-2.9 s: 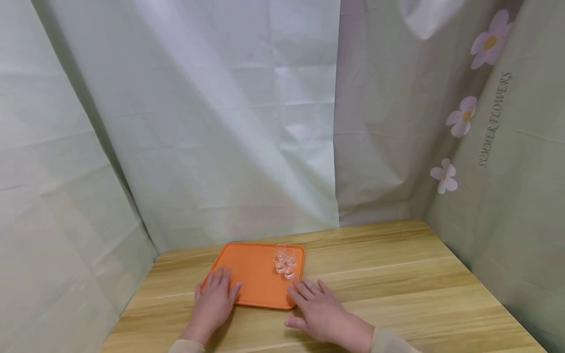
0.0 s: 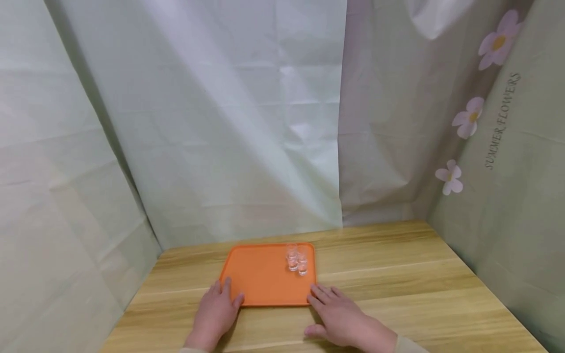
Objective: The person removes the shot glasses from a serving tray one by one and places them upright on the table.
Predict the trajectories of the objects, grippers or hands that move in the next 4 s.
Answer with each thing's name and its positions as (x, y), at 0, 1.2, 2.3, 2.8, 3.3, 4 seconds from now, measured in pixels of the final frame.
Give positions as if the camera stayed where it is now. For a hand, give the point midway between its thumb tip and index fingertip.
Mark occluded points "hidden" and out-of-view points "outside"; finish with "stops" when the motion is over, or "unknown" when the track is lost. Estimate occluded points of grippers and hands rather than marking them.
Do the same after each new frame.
orange serving tray: (267, 275) (286, 276) (296, 277) stops
clear shot glass: (302, 266) (302, 266) (302, 266) (302, 266) (302, 266) (327, 266)
left hand: (225, 288) (246, 299) (249, 295) (242, 279) (240, 280) (237, 284)
right hand: (297, 315) (322, 311) (332, 299) (329, 267) (327, 259) (323, 260)

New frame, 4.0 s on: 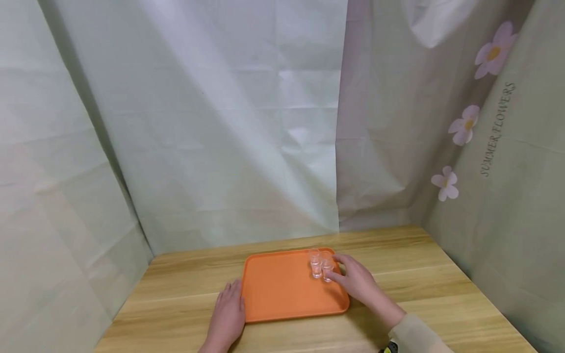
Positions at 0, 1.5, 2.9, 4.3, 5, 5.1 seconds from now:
clear shot glass: (328, 273) (348, 267) (363, 256) stops
right hand: (321, 266) (337, 264) (353, 255) (315, 259) stops

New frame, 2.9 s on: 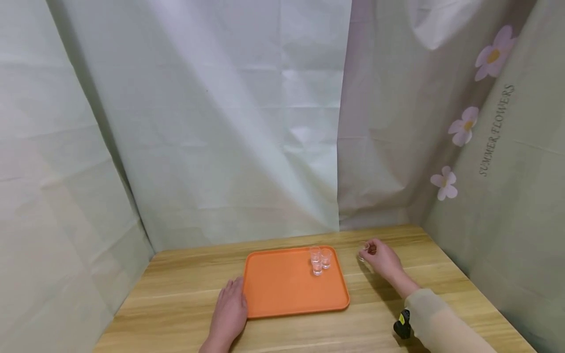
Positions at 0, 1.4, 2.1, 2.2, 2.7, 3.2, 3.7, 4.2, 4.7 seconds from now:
clear shot glass: (326, 260) (326, 259) (327, 259) (328, 258) (353, 257) (386, 256) (380, 252) (376, 252) (375, 252)
right hand: (353, 253) (316, 256) (316, 261) (317, 260) (343, 260) (375, 256) (369, 250) (367, 252) (368, 246)

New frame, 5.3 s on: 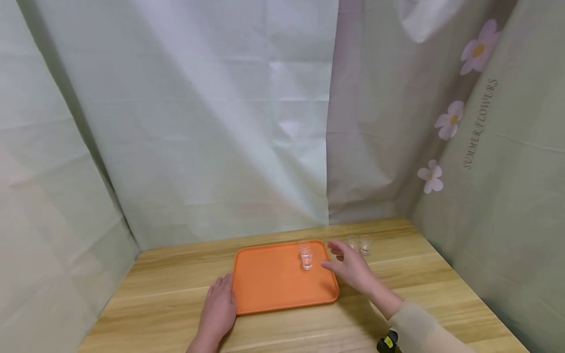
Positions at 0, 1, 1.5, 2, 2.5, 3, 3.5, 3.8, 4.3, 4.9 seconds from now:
clear shot glass: (306, 262) (307, 260) (307, 260) (307, 259) (313, 263) (339, 261) (354, 260) (358, 262) stops
right hand: (317, 253) (297, 262) (297, 260) (297, 260) (303, 261) (329, 259) (343, 258) (348, 261) stops

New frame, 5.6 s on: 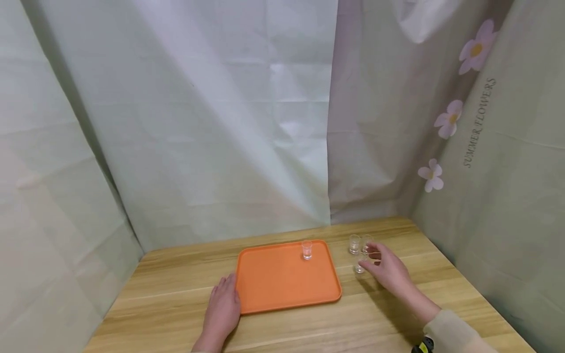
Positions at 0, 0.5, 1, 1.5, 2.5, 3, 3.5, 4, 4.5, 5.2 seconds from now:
clear shot glass: (307, 251) (307, 251) (307, 251) (307, 251) (307, 249) (307, 250) (308, 250) (309, 254) (318, 252) (342, 263)
right hand: (354, 254) (339, 247) (309, 251) (298, 247) (296, 250) (296, 251) (297, 250) (297, 251) (306, 251) (330, 262)

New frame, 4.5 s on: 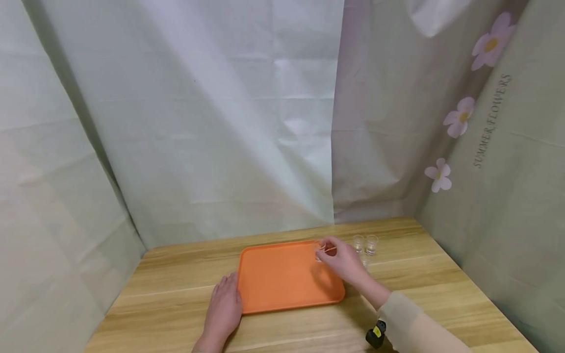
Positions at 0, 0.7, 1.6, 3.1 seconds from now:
clear shot glass: (320, 253) (345, 265) (376, 264) (379, 263)
right hand: (309, 252) (333, 263) (362, 261) (369, 261)

